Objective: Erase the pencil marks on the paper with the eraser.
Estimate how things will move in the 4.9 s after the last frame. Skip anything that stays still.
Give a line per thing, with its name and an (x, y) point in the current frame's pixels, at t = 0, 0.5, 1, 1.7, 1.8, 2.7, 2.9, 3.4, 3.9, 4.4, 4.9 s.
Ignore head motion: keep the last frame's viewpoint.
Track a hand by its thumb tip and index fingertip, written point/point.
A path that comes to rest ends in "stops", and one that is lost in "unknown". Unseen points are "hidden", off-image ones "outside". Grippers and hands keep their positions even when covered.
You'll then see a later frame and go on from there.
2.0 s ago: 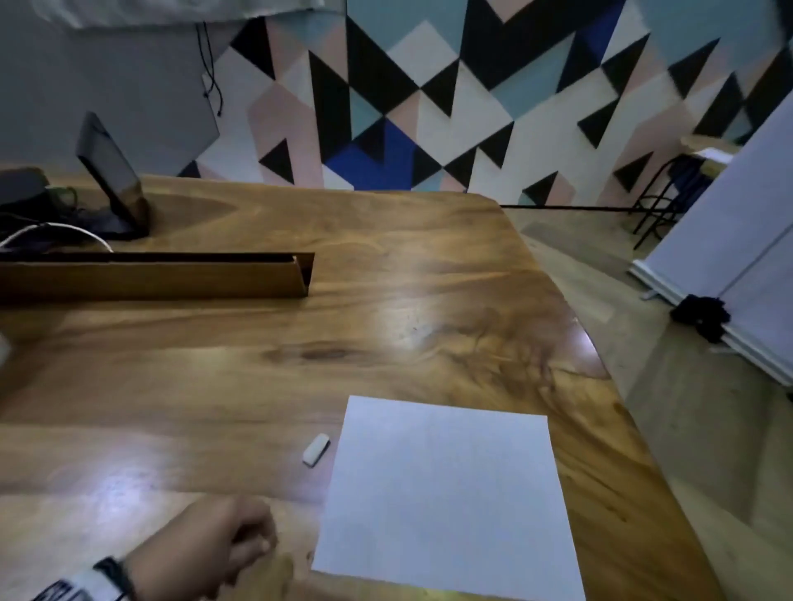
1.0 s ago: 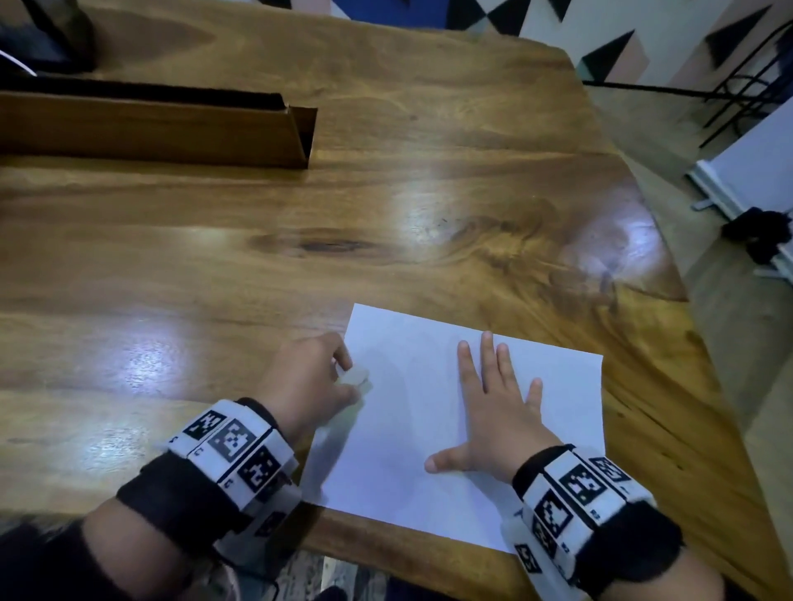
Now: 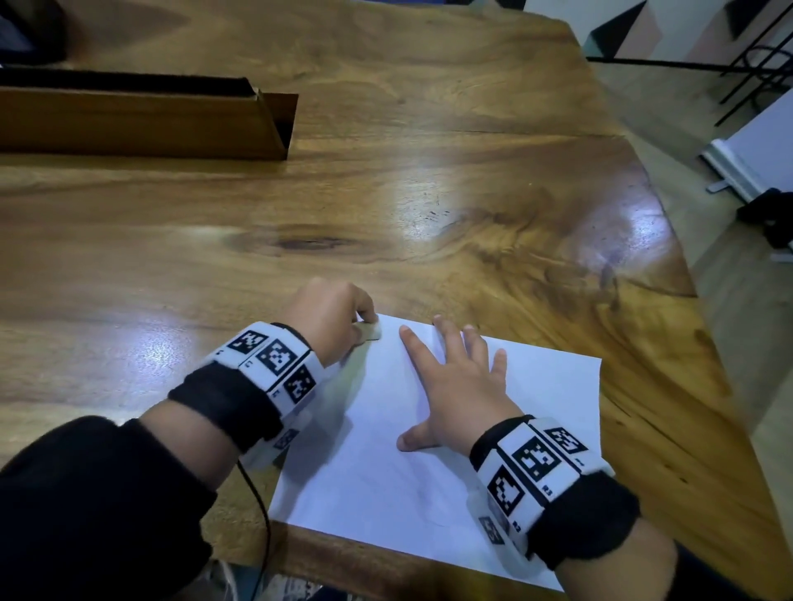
small white eraser: (368, 331) (351, 375) (345, 395) (363, 367) (352, 414) (356, 360) (345, 412) (363, 402) (370, 375) (366, 434) (362, 439)
left hand: (371, 327)/(374, 318) (351, 379)/(357, 371) (348, 389)/(356, 382) (373, 362)/(364, 361) (368, 410)/(354, 405) (363, 360)/(364, 353) (354, 408)/(347, 408) (366, 393)/(370, 391) (378, 366)/(373, 364) (377, 428)/(368, 426) (379, 423)/(373, 414)
right hand: (397, 443)/(404, 322) (396, 442)/(404, 322) (397, 444)/(402, 325) (384, 456)/(395, 334) stops

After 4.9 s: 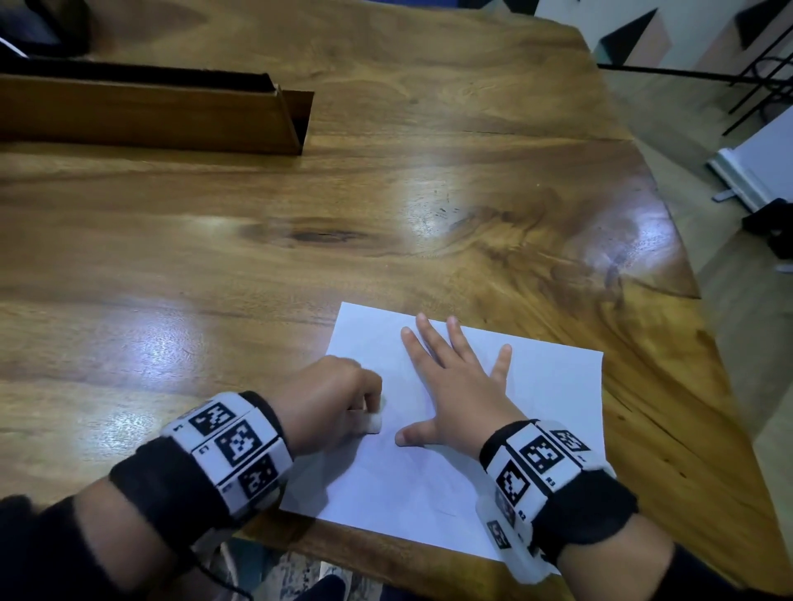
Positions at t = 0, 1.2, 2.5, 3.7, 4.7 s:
small white eraser: (370, 423) (398, 327) (384, 387) (393, 361) (397, 368)
left hand: (387, 409)/(381, 401) (407, 325)/(401, 318) (387, 383)/(380, 383) (392, 360)/(394, 355) (401, 361)/(397, 360)
right hand: (390, 440)/(405, 325) (397, 440)/(425, 321) stops

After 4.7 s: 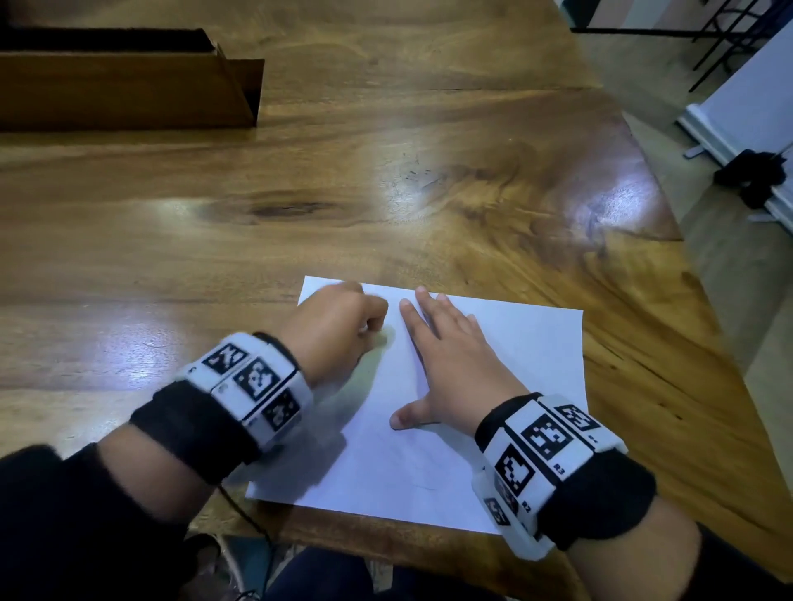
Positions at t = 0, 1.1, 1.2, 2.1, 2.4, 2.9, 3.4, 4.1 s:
small white eraser: (377, 338) (401, 304) (391, 347) (397, 321) (380, 385) (392, 315) (387, 333) (343, 363)
left hand: (381, 331)/(376, 330) (399, 299)/(401, 298) (389, 344)/(390, 341) (401, 327)/(400, 319) (385, 380)/(385, 374) (391, 316)/(396, 311) (385, 327)/(385, 322) (344, 354)/(352, 353)
right hand: (384, 420)/(400, 292) (399, 425)/(420, 292) (400, 424)/(421, 292) (399, 425)/(421, 294) (400, 426)/(420, 293) (400, 426)/(420, 294) (400, 427)/(420, 295) (396, 428)/(423, 304)

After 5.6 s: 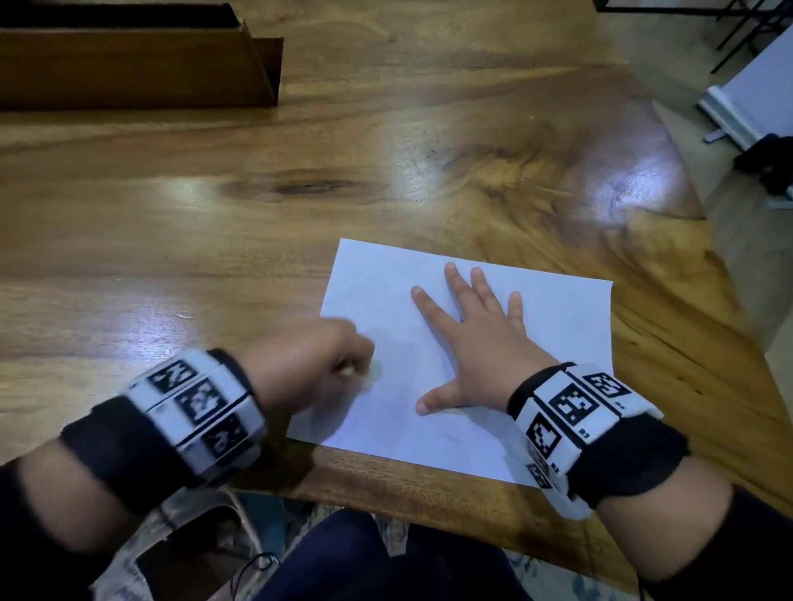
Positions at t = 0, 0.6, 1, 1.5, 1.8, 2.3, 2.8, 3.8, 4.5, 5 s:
small white eraser: (367, 374) (381, 335) (387, 333) (376, 368) (398, 334) (394, 365) (393, 410) (402, 363) (399, 385) (396, 350)
left hand: (367, 381)/(358, 379) (387, 337)/(381, 328) (388, 330)/(387, 328) (382, 367)/(372, 363) (401, 327)/(400, 322) (391, 356)/(388, 361) (388, 413)/(385, 417) (403, 352)/(405, 353) (401, 371)/(399, 375) (400, 342)/(398, 337)

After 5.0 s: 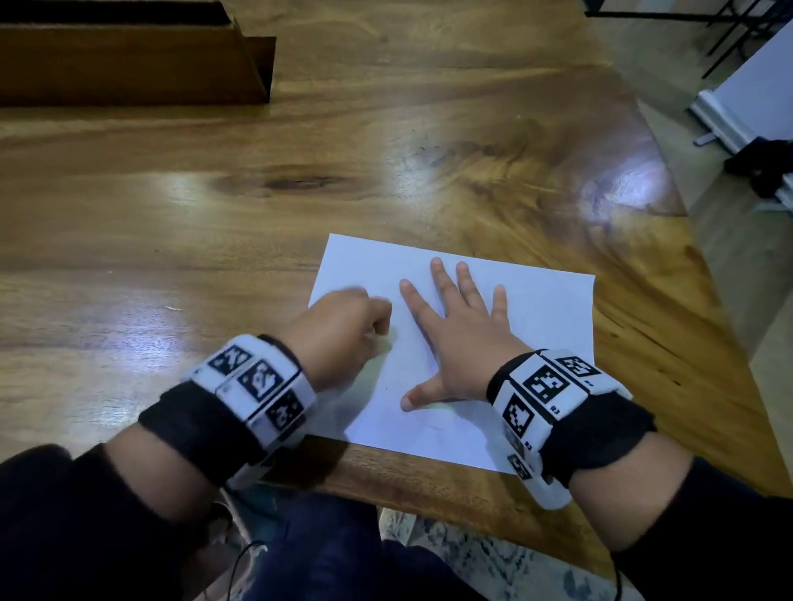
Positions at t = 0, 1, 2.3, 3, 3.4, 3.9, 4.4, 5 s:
small white eraser: (382, 342) (383, 398) (362, 338) (390, 349) (390, 374) (384, 362) (362, 347) (402, 327)
white sheet of paper: (450, 352) (449, 352) (449, 351) (446, 351) (446, 352) (447, 354) (436, 364) (434, 365)
left hand: (385, 334)/(384, 329) (390, 381)/(389, 383) (373, 338)/(367, 333) (397, 340)/(399, 335) (397, 361)/(397, 359) (398, 356)/(398, 342) (364, 340)/(366, 341) (410, 326)/(407, 319)
right hand: (398, 408)/(404, 280) (398, 416)/(404, 281) (398, 416)/(404, 281) (399, 415)/(403, 281) (399, 414)/(405, 281) (426, 394)/(456, 264) (422, 407)/(454, 283) (419, 402)/(443, 274)

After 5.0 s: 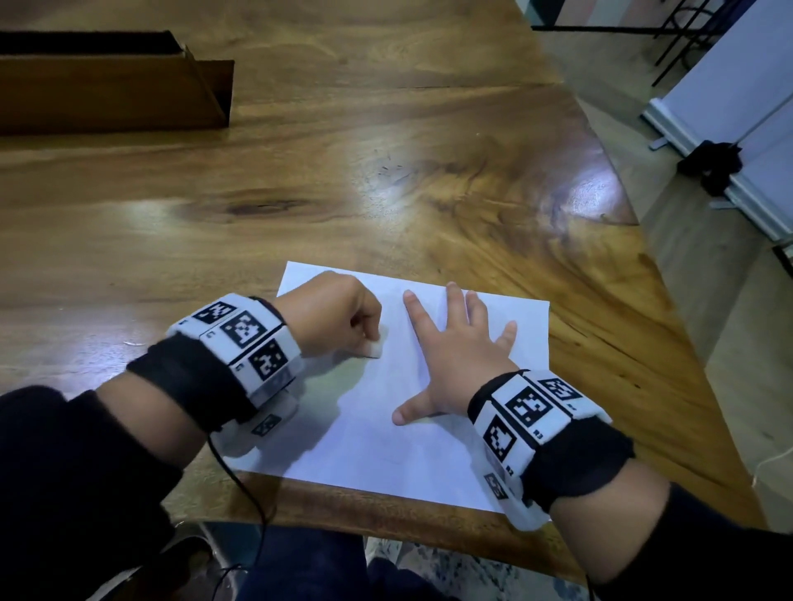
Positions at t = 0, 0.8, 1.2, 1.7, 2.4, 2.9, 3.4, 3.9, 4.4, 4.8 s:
small white eraser: (370, 348) (379, 361) (384, 312) (392, 298) (395, 340) (396, 324) (375, 340) (400, 316) (385, 390) (370, 413)
left hand: (378, 347)/(375, 340) (383, 357)/(379, 355) (388, 307)/(385, 304) (395, 291)/(397, 289) (392, 336)/(392, 337) (396, 321)/(396, 318) (377, 333)/(374, 327) (403, 318)/(399, 313) (386, 387)/(387, 379) (372, 408)/(375, 401)
right hand: (391, 423)/(410, 292) (393, 423)/(410, 291) (394, 423)/(417, 288) (392, 422)/(416, 288) (392, 422)/(416, 287) (394, 423)/(416, 289) (394, 424)/(431, 287) stops

